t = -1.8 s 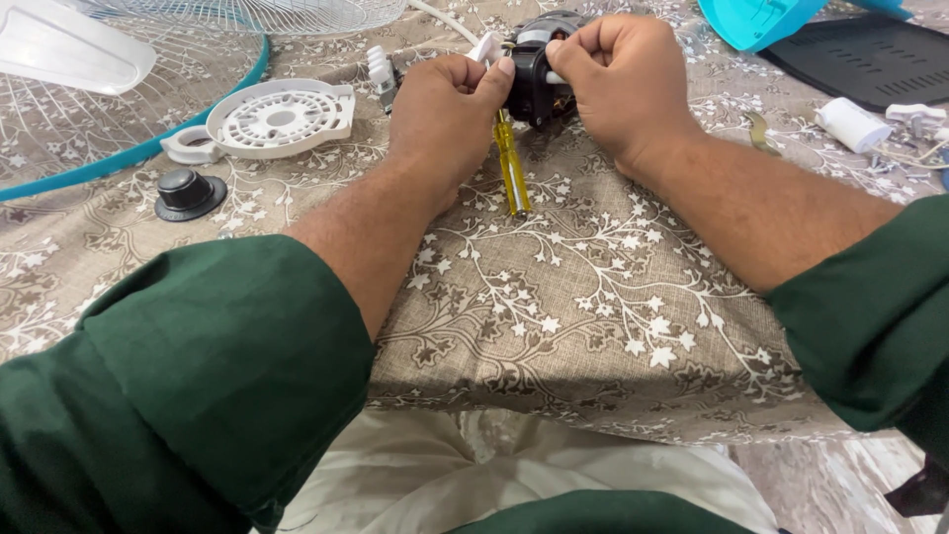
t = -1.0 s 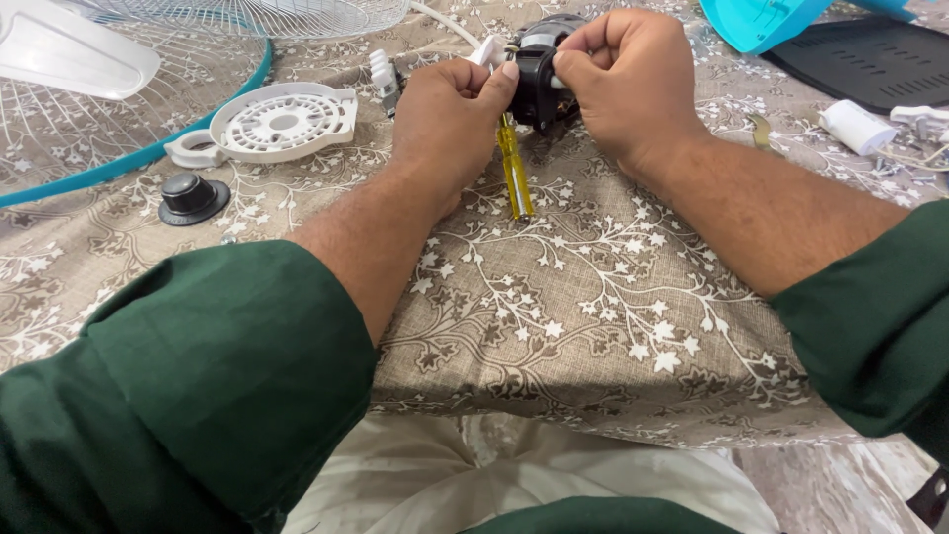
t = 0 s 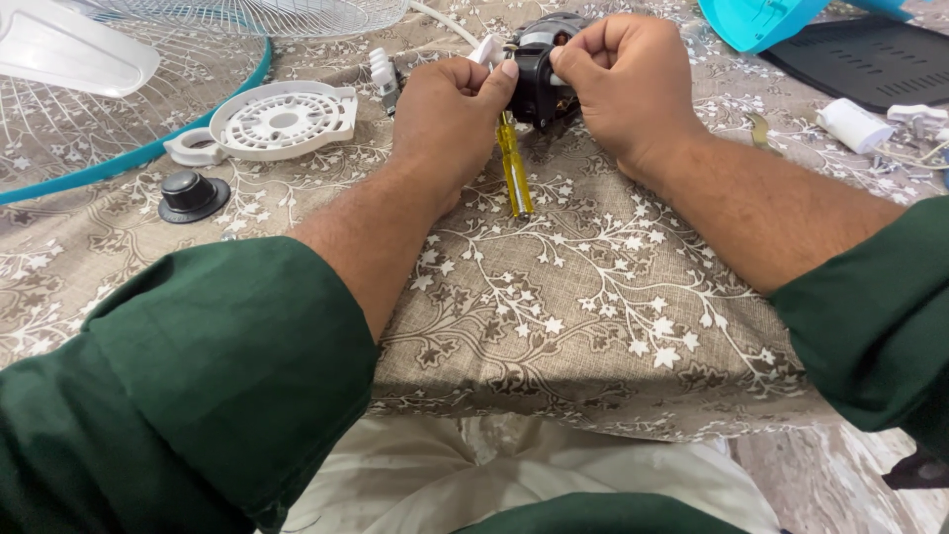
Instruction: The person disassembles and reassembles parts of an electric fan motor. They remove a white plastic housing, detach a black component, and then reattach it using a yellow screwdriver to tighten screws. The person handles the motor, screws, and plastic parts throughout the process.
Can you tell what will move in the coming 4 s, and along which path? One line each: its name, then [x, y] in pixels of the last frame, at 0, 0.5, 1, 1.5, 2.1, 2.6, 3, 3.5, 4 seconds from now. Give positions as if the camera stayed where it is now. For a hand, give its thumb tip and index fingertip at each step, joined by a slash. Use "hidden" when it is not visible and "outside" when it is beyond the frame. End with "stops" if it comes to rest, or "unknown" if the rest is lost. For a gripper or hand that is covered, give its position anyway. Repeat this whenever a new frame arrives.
yellow screwdriver: [513, 166] [513, 169] [514, 169] [515, 168] [576, 124] [620, 137] [608, 142] [602, 136] [597, 134]
left hand: [512, 69]/[502, 103] [512, 72]/[500, 106] [514, 71]/[502, 107] [511, 68]/[501, 108] [516, 60]/[517, 87] [545, 121]/[478, 73] [539, 142]/[489, 68] stops
right hand: [556, 56]/[563, 68] [556, 56]/[561, 67] [564, 57]/[564, 54] [616, 21]/[614, 37] [628, 109]/[636, 97] [637, 119]/[628, 156] [620, 134]/[630, 167] [615, 136]/[625, 150] [604, 138]/[624, 144]

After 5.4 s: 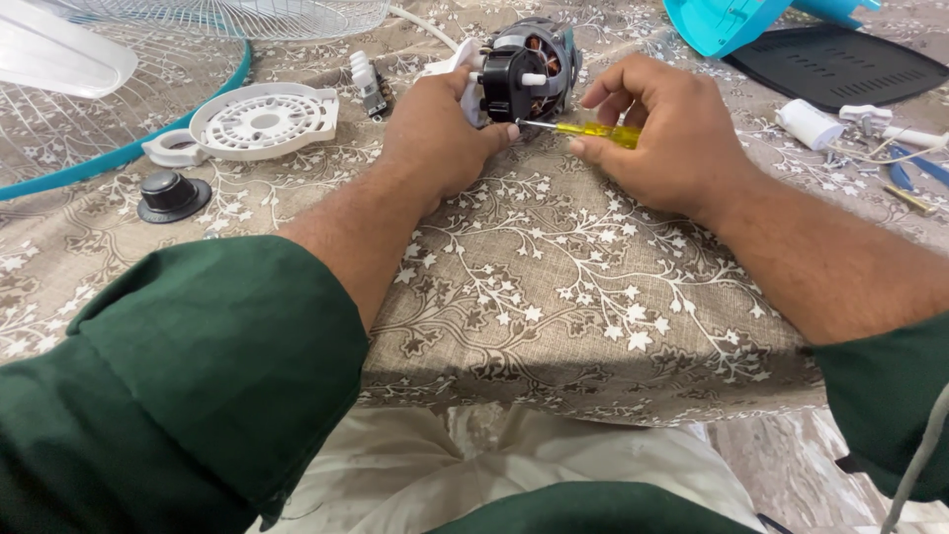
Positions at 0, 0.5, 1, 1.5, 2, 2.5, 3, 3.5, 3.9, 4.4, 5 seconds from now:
yellow screwdriver: [592, 131] [581, 135] [573, 132] [624, 135] hidden hidden hidden [636, 150] stops
right hand: [579, 136]/[595, 112] [583, 122]/[595, 114] [585, 132]/[591, 103] [609, 146]/[625, 137] [534, 165]/[551, 134] [526, 133]/[539, 126] [535, 134]/[548, 131] [596, 95]/[610, 101] [618, 112]/[624, 115] [647, 109]/[656, 105] [532, 143]/[529, 45]

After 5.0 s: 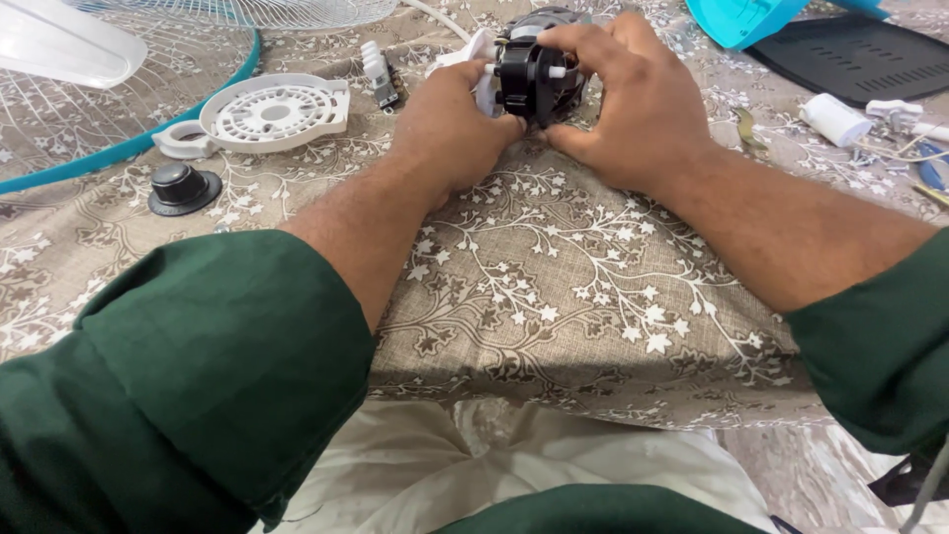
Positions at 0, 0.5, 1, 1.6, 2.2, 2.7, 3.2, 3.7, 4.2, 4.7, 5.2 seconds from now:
electric fan motor: [543, 56] [548, 61] [534, 62] [522, 61] [534, 54] [531, 56] [532, 59] [532, 59] [536, 61] [538, 64] [547, 74]
black gearbox cover: [546, 82] [636, 37] hidden hidden hidden hidden hidden hidden hidden hidden hidden
white plastic gear shaft: [556, 71] [556, 71] [556, 71] [556, 71] [537, 72] [532, 72] [535, 71] [531, 69] [540, 68] [549, 64] [560, 52]
left hand: [519, 129]/[489, 72] [496, 117]/[486, 68] [463, 94]/[464, 59] [469, 79]/[470, 80] [492, 90]/[483, 81] [492, 94]/[490, 67] [488, 96]/[485, 74] [489, 99]/[487, 78] [491, 91]/[484, 76] [494, 103]/[471, 45] [538, 60]/[531, 46]
right hand: [546, 139]/[545, 39] [611, 70]/[651, 45] [625, 112]/[648, 92] [530, 119]/[552, 98] [541, 83]/[559, 78] [545, 76]/[564, 88] [555, 75]/[568, 86] [545, 68]/[568, 89] [566, 48]/[588, 101] [590, 43]/[599, 96] [600, 38]/[600, 86]

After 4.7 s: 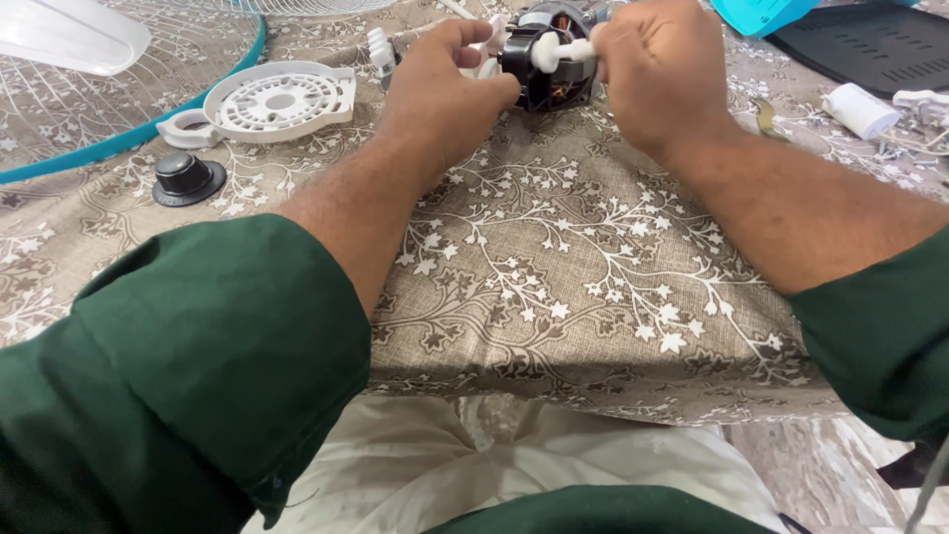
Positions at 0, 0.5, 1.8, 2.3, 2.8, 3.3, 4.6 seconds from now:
black gearbox cover: hidden hidden [691, 98] [691, 98] [691, 98] [691, 98] [441, 71]
white plastic gear shaft: [560, 52] [570, 40] hidden hidden hidden hidden [531, 148]
left hand: [503, 93]/[480, 33] [549, 48]/[542, 34] [538, 76]/[470, 47] [446, 69]/[433, 59] [460, 75]/[440, 61] [438, 56]/[401, 42] [432, 56]/[453, 75]
right hand: [603, 31]/[611, 87] [613, 26]/[613, 76] [704, 79]/[703, 89] [641, 81]/[668, 75] [651, 105]/[668, 105] [696, 107]/[709, 76] [548, 146]/[527, 122]

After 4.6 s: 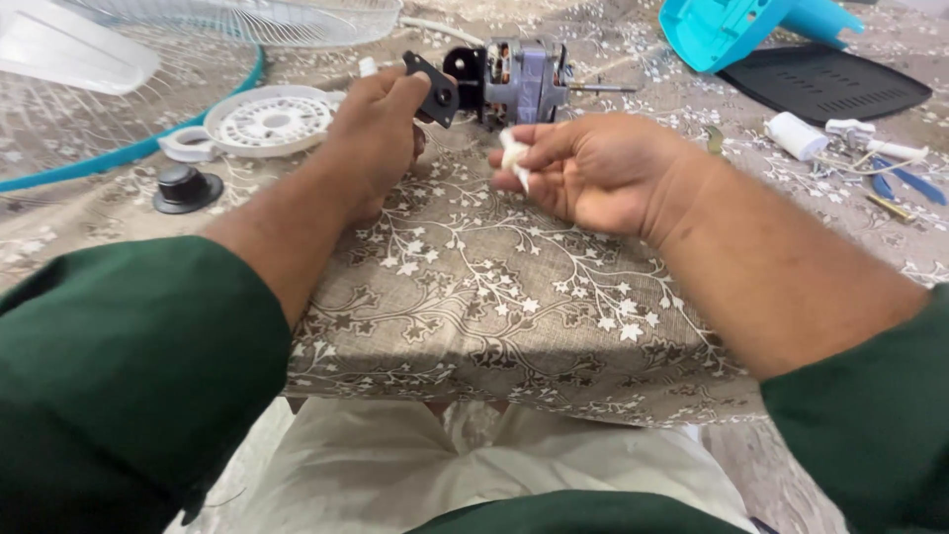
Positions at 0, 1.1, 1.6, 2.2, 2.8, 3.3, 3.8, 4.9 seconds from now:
black gearbox cover: [432, 89] [503, 127] [500, 116] [480, 117] [462, 110] [457, 75] stops
white plastic gear shaft: [513, 157] [519, 96] [512, 115] [493, 107] [477, 111] [472, 81] stops
left hand: [423, 74]/[442, 91] [495, 136]/[487, 117] [494, 124]/[478, 116] [482, 132]/[461, 123] [471, 120]/[473, 105] [459, 91]/[457, 74] [459, 84]/[458, 71] [451, 72]/[433, 70]
right hand: [527, 154]/[509, 134] [531, 89]/[523, 110] [527, 103]/[510, 106] [507, 133]/[508, 106] [489, 132]/[491, 110] [540, 110]/[575, 79] [529, 121]/[566, 85] [530, 117]/[567, 83]

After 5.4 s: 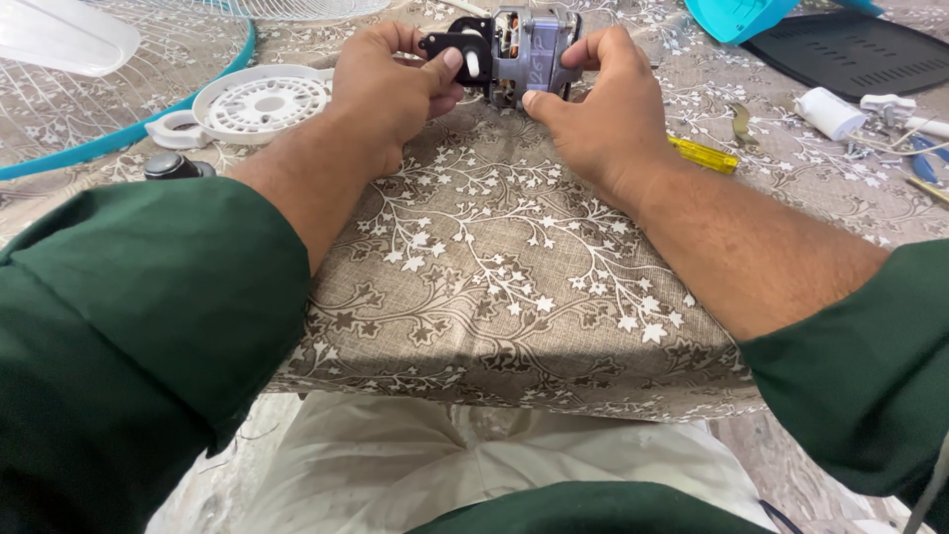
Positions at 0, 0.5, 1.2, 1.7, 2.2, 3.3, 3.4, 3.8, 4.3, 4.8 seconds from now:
black gearbox cover: [458, 56] [460, 59] [463, 35] [462, 37] [462, 48] [476, 52] stops
white plastic gear shaft: [473, 62] [473, 64] [478, 44] [476, 43] [472, 45] [475, 46] [477, 45] [484, 49] stops
left hand: [453, 57]/[438, 58] [455, 60]/[436, 63] [457, 36]/[445, 21] [447, 52]/[431, 27] [446, 56]/[439, 40] [460, 66]/[434, 61] [461, 65]/[430, 41] [478, 73]/[457, 35] [484, 76]/[479, 57] [478, 75]/[463, 45]
right hand: [533, 103]/[574, 62] [517, 109]/[559, 32] [521, 102]/[526, 7] [517, 102]/[522, 5] [517, 103]/[516, 6] [523, 101]/[522, 4] [524, 101]/[522, 5] [530, 99]/[527, 7] [505, 85]/[538, 11] [509, 84]/[538, 8]

